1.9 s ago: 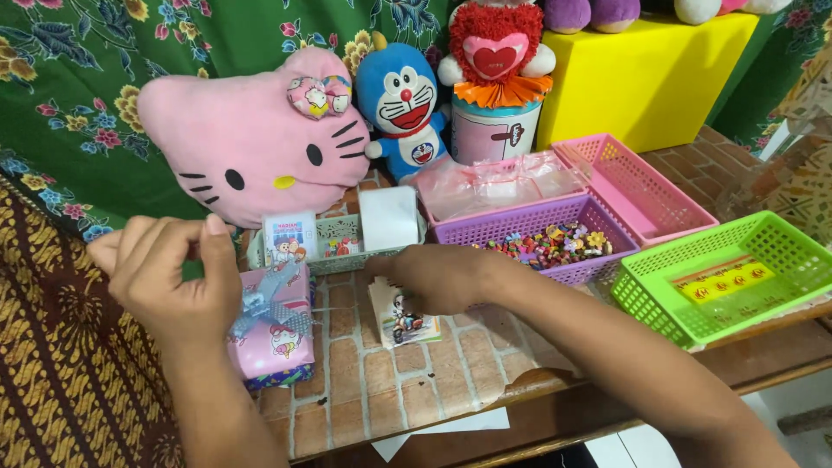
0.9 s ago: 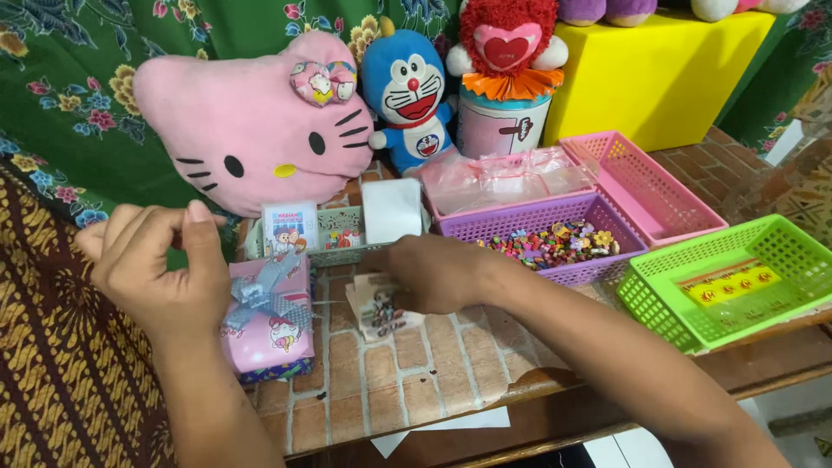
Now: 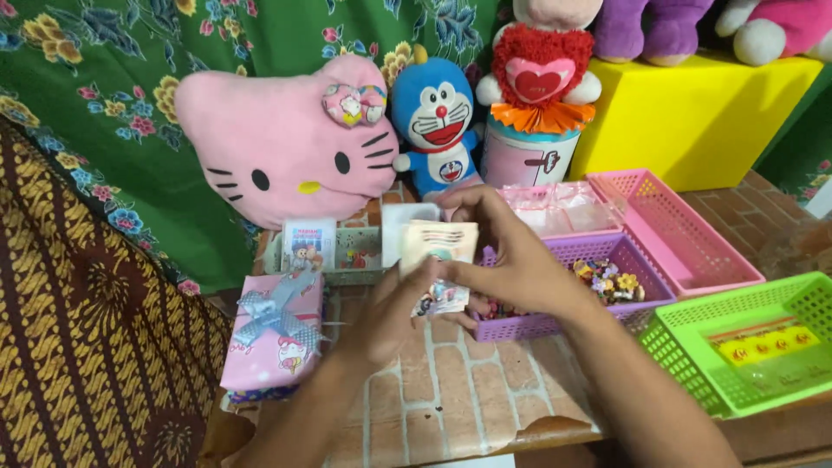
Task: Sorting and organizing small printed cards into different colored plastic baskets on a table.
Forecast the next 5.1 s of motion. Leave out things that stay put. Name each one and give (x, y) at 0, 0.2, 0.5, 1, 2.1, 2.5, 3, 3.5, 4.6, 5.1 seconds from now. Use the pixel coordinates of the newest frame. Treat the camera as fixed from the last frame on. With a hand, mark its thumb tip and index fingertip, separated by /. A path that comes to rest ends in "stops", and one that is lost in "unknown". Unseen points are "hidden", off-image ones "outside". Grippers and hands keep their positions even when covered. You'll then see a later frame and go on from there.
stack of small printed cards: (437, 265) (430, 258) (427, 250) (432, 242) (426, 244) (434, 239) (452, 220) (448, 226) (442, 259) (436, 242)
green and blue cartoon card: hidden hidden hidden (368, 240) (358, 245) (374, 244) (393, 237) (402, 239) (396, 368) (396, 368)
left hand: (432, 263)/(472, 266) (391, 238)/(425, 243) (409, 232)/(417, 239) (404, 238)/(399, 253) (410, 255)/(401, 231) (426, 256)/(427, 273) (390, 232)/(405, 238) (407, 236)/(410, 242) (320, 219)/(335, 226) (404, 249)/(416, 249)
right hand: (440, 268)/(440, 191) (441, 265)/(447, 212) (429, 260)/(439, 229) (443, 242)/(452, 230) (448, 237)/(451, 215) (448, 237)/(452, 219) (491, 203)/(504, 185) (481, 216)/(493, 193) (444, 272)/(441, 239) (463, 237)/(472, 203)

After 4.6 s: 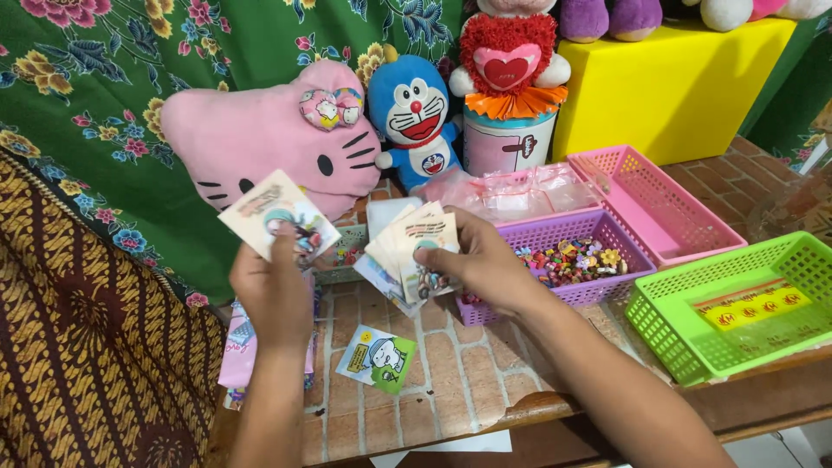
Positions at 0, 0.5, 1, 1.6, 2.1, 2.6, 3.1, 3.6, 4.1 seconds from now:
stack of small printed cards: (411, 251) (402, 235) (396, 231) (394, 229) (398, 245) (397, 243) stops
left hand: (289, 222)/(305, 228) (368, 243)/(383, 243) (373, 239)/(370, 240) (366, 243)/(359, 236) (389, 278)/(382, 238) (392, 264)/(390, 241) (390, 253)/(378, 227) (384, 255)/(372, 224) (384, 263)/(377, 240)
right hand: (412, 263)/(409, 232) (427, 228)/(435, 195) (429, 222)/(438, 191) (437, 214)/(446, 187) (416, 234)/(420, 215) (417, 226)/(423, 207) (423, 222)/(427, 204) (427, 218)/(432, 199) (422, 221)/(423, 211)

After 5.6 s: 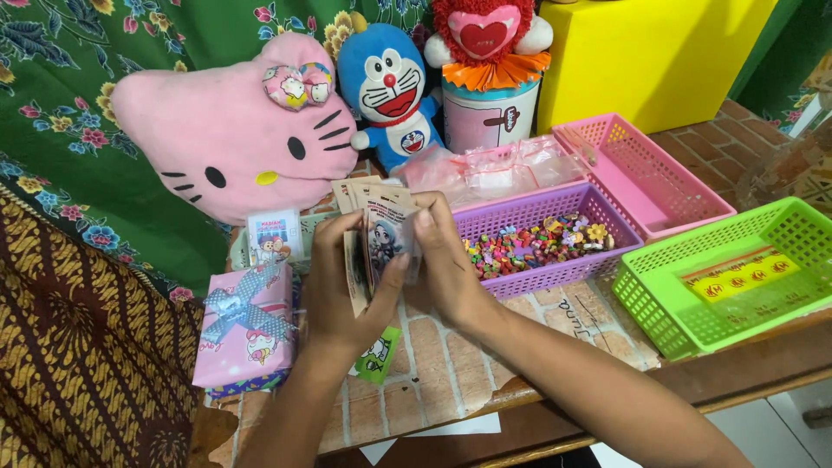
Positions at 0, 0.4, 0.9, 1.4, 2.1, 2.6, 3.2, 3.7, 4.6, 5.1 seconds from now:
stack of small printed cards: (377, 241) (383, 222) (378, 217) (373, 216) (367, 224) (371, 222) (372, 220) (364, 223) stops
left hand: (397, 259)/(357, 215) (339, 251)/(358, 229) (339, 254)/(339, 234) (340, 231)/(329, 217) (350, 237)/(335, 214) (336, 235)/(336, 233) (337, 236)/(333, 240) (334, 239)/(313, 220) (351, 257)/(329, 222) (343, 255)/(334, 232)
right hand: (410, 212)/(384, 209) (414, 202)/(421, 180) (425, 192)/(425, 168) (427, 184)/(427, 163) (418, 193)/(415, 175) (417, 197)/(417, 181) (408, 199)/(409, 182) (407, 206)/(410, 185) (403, 206)/(402, 194) (397, 218)/(406, 200)

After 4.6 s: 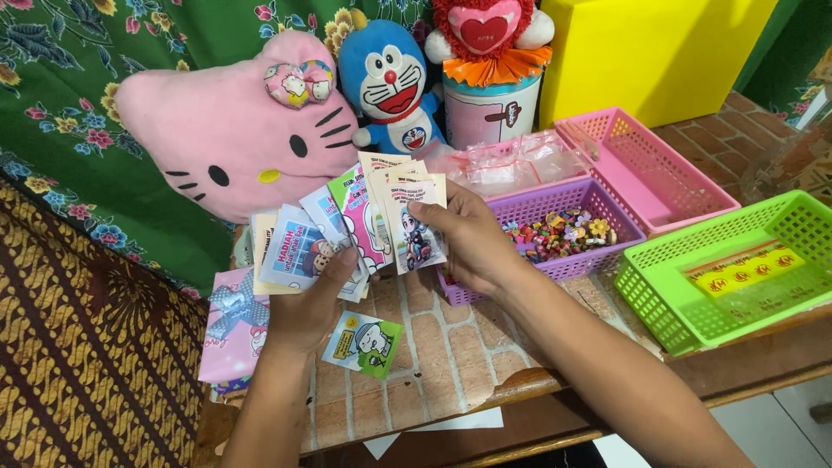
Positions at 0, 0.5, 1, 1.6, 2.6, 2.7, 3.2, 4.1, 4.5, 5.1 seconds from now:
stack of small printed cards: (364, 224) (367, 222) (357, 218) (360, 257) (337, 234) (337, 233) (349, 225) (366, 214) (372, 204) (372, 238)
left hand: (352, 253)/(330, 218) (344, 252)/(335, 228) (323, 241)/(314, 235) (344, 259)/(356, 229) (316, 249)/(304, 221) (317, 249)/(301, 217) (337, 251)/(317, 229) (341, 245)/(323, 228) (333, 238)/(314, 223) (357, 263)/(363, 242)
right hand: (403, 202)/(402, 190) (396, 214)/(406, 197) (399, 224)/(408, 209) (399, 270)/(375, 241) (389, 240)/(390, 226) (388, 235)/(389, 219) (401, 208)/(407, 192) (418, 192)/(428, 169) (433, 183)/(456, 160) (405, 228)/(408, 203)

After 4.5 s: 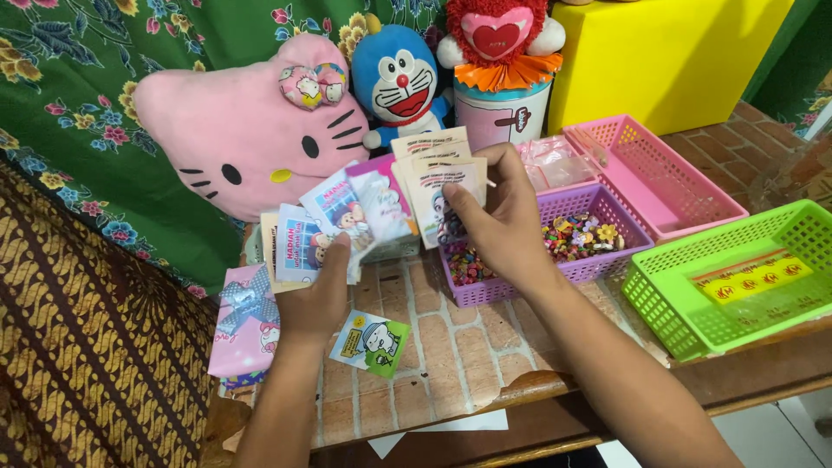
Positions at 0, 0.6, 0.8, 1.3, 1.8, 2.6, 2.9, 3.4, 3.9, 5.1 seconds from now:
stack of small printed cards: (385, 205) (384, 239) (386, 235) (386, 210) (376, 228) (377, 228) (374, 225) (376, 230) (386, 216) (385, 240)
left hand: (345, 238)/(326, 223) (367, 263)/(373, 243) (362, 256)/(368, 230) (358, 222)/(344, 203) (371, 229)/(350, 199) (353, 232)/(350, 210) (340, 238)/(339, 216) (364, 243)/(359, 219) (342, 232)/(342, 218) (374, 242)/(349, 225)
right hand: (445, 185)/(468, 163) (418, 229)/(422, 205) (418, 223)/(425, 196) (429, 196)/(445, 164) (398, 228)/(398, 202) (412, 226)/(409, 205) (418, 219)/(416, 199) (408, 230)/(406, 209) (447, 187)/(443, 172) (381, 244)/(378, 234)

